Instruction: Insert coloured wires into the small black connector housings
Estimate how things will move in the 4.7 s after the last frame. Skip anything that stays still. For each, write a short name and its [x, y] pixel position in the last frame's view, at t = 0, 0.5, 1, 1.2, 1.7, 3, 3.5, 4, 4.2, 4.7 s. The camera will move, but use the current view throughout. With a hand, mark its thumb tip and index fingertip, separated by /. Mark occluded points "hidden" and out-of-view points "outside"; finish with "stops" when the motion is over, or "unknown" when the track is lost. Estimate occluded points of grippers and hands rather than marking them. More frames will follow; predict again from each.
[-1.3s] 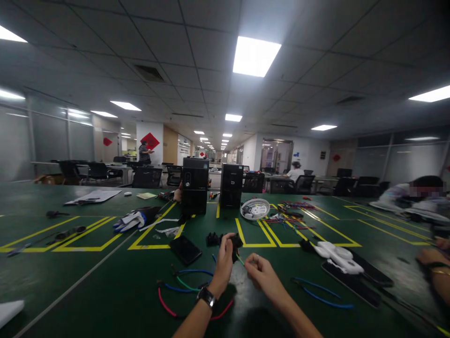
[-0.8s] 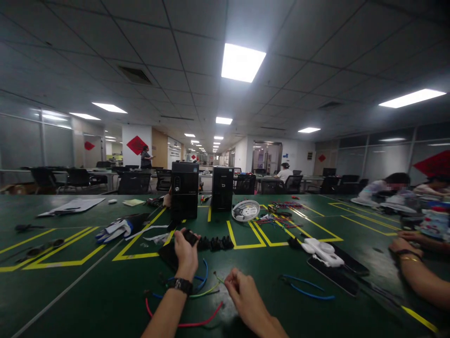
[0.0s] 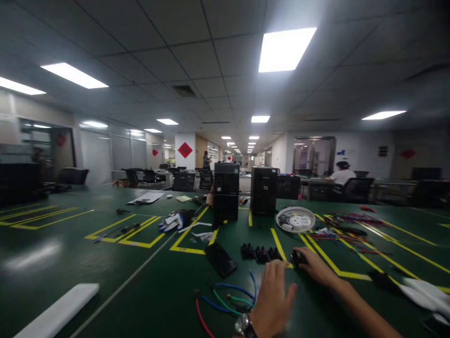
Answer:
black connector housing: [298, 257] [286, 257] stops
black connector housing: [381, 280] [381, 280] [358, 277] [349, 275] [275, 286] [267, 275] [266, 271] [264, 271] [265, 274] [225, 248]
blue wire: outside outside outside outside outside [279, 282] [279, 284] [277, 289] [273, 287] [252, 290]
left hand: [292, 285]/[289, 265] [288, 281]/[288, 267] [294, 291]/[297, 277] [287, 278]/[288, 268] [272, 269]/[275, 266] [260, 260]/[263, 259] [275, 272]/[268, 258] [272, 265]/[267, 256] [264, 261]/[268, 263] [219, 238]/[222, 236]
right hand: [300, 264]/[289, 250] [328, 267]/[326, 259] [351, 277]/[346, 268] [337, 272]/[334, 264] [350, 313]/[335, 291] [282, 285]/[272, 277] [283, 293]/[272, 283] [282, 292]/[275, 295] [280, 285]/[281, 299] [263, 314]/[257, 315]

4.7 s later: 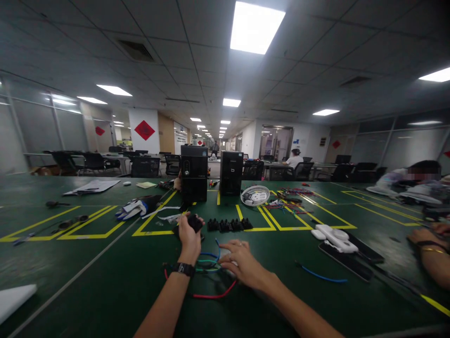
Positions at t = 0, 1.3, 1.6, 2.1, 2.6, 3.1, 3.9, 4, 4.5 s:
black connector housing: [246, 223] [246, 223] [282, 221] [299, 223] stops
black connector housing: [194, 223] [215, 228] [230, 227] [255, 224] [233, 224] [228, 228] stops
black connector housing: [213, 225] [213, 225] [252, 224] [269, 226] stops
black connector housing: [224, 225] [224, 225] [262, 222] [279, 225] stops
black connector housing: [236, 225] [236, 225] [272, 222] [289, 223] stops
blue wire: [321, 277] [321, 277] [308, 268] [288, 248] [257, 222] [241, 239] [240, 242] stops
blue wire: [218, 252] [223, 275] stops
left hand: [188, 215]/[191, 214] [219, 215]/[212, 212] [245, 217]/[238, 210] [260, 230]/[253, 219] [240, 230]/[234, 218] [238, 237]/[229, 217] [236, 237]/[230, 218] [236, 237]/[230, 218] [235, 228]/[226, 215]
right hand: [225, 265]/[221, 267] [271, 225]/[267, 214] [315, 273]/[307, 259] [295, 252]/[293, 255] [258, 224]/[257, 226] [244, 241]/[244, 242] [244, 244]/[244, 246] [243, 245]/[243, 248] [242, 245]/[243, 250]

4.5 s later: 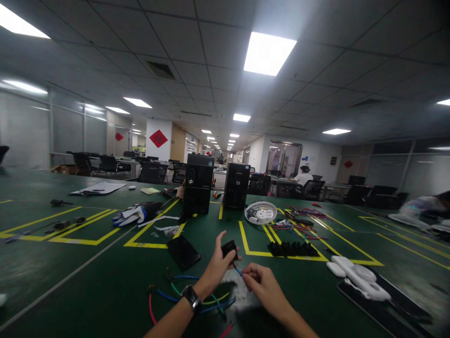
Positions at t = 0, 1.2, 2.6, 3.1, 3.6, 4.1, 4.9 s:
black connector housing: [229, 250] [223, 244] [219, 237] stops
black connector housing: [274, 249] [274, 249] [272, 250] [214, 246] [139, 237] [157, 237] [223, 269]
red wire: [153, 315] [153, 315] [153, 315] [153, 315] [154, 314] [271, 316] [304, 321]
blue wire: [238, 270] [212, 312] [212, 312] hidden hidden hidden hidden
blue wire: [169, 298] [169, 298] [169, 298] [192, 288] [213, 280] [295, 287] [342, 293]
blue wire: [186, 277] [186, 277] [186, 277] [207, 285] [231, 293] [259, 303] hidden
left hand: [235, 250]/[227, 232] [212, 229]/[215, 229] [189, 232]/[185, 217] [205, 233]/[213, 233] [130, 227]/[133, 227] [146, 227]/[151, 227] [216, 251]/[225, 256]
right hand: [243, 274]/[243, 280] [219, 255]/[217, 229] [273, 256]/[271, 247] [215, 262]/[212, 247] [159, 333]/[168, 284] [277, 317]/[265, 309] [294, 280]/[293, 278]

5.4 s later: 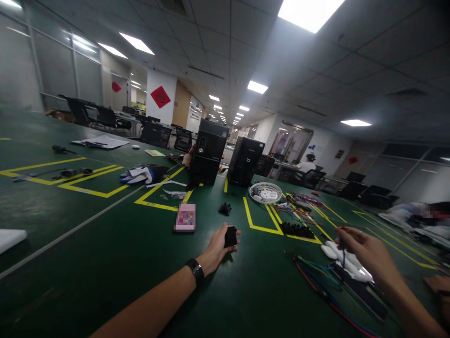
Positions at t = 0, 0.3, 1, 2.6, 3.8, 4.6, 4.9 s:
black connector housing: [231, 237] [230, 236] [228, 224] [225, 223] [237, 215] stops
black connector housing: [287, 228] [287, 228] [287, 228] [287, 228] [287, 228] [231, 239] [233, 244]
green-yellow wire: [320, 270] [320, 270] [320, 270] [320, 270] [320, 270] [320, 270] [330, 274]
blue wire: [344, 257] [346, 259] [267, 249] [239, 231] [170, 284] stops
left hand: [227, 223]/[233, 227] [228, 223]/[233, 227] [223, 215]/[230, 214] [215, 206]/[226, 213] [234, 230]/[234, 225] [229, 227]/[232, 229] [235, 231]/[231, 230]
right hand: [339, 230]/[336, 232] [337, 238]/[337, 246] [230, 238]/[229, 248] [235, 237]/[234, 252] [242, 220]/[242, 206] [243, 238]/[243, 219] [292, 262]/[281, 254]

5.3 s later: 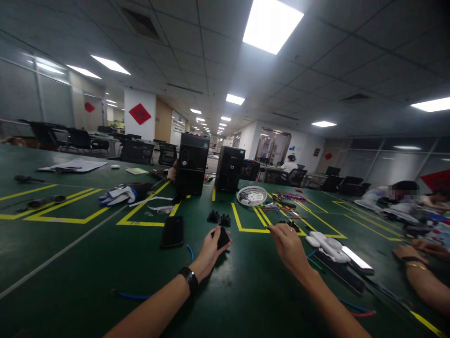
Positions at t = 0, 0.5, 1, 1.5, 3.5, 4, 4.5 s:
black connector housing: [223, 238] [220, 235] [222, 236] [221, 236] [153, 186] [234, 237] [238, 222]
green-yellow wire: [313, 263] [272, 285] [269, 280] [271, 283] [177, 237] [173, 253] [173, 253]
left hand: [220, 228]/[221, 231] [214, 225]/[219, 224] [215, 226]/[222, 222] [214, 226]/[221, 221] [135, 176]/[139, 171] [222, 221]/[224, 222] [244, 252]/[248, 246]
right hand: [271, 235]/[263, 229] [225, 242]/[224, 255] [226, 242]/[225, 255] [228, 242]/[226, 255] [184, 243]/[184, 260] [226, 254]/[227, 218] [233, 231]/[232, 215]

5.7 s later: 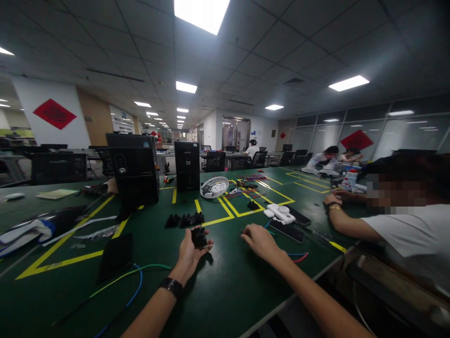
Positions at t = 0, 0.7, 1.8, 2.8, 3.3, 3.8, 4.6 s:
black connector housing: [200, 238] [199, 237] [188, 233] [185, 232] [184, 233] [165, 234] [113, 239]
red wire: [299, 260] [226, 228] [206, 248] [205, 249] [202, 251] [196, 242] [142, 300]
left hand: [191, 229]/[199, 228] [188, 226]/[196, 225] [195, 226]/[187, 223] stops
right hand: [243, 235]/[245, 237] [232, 230]/[230, 232] [207, 250]/[201, 250] [204, 252]/[198, 252] [202, 253]/[196, 252] [193, 244]/[188, 249] [152, 279]/[141, 297]

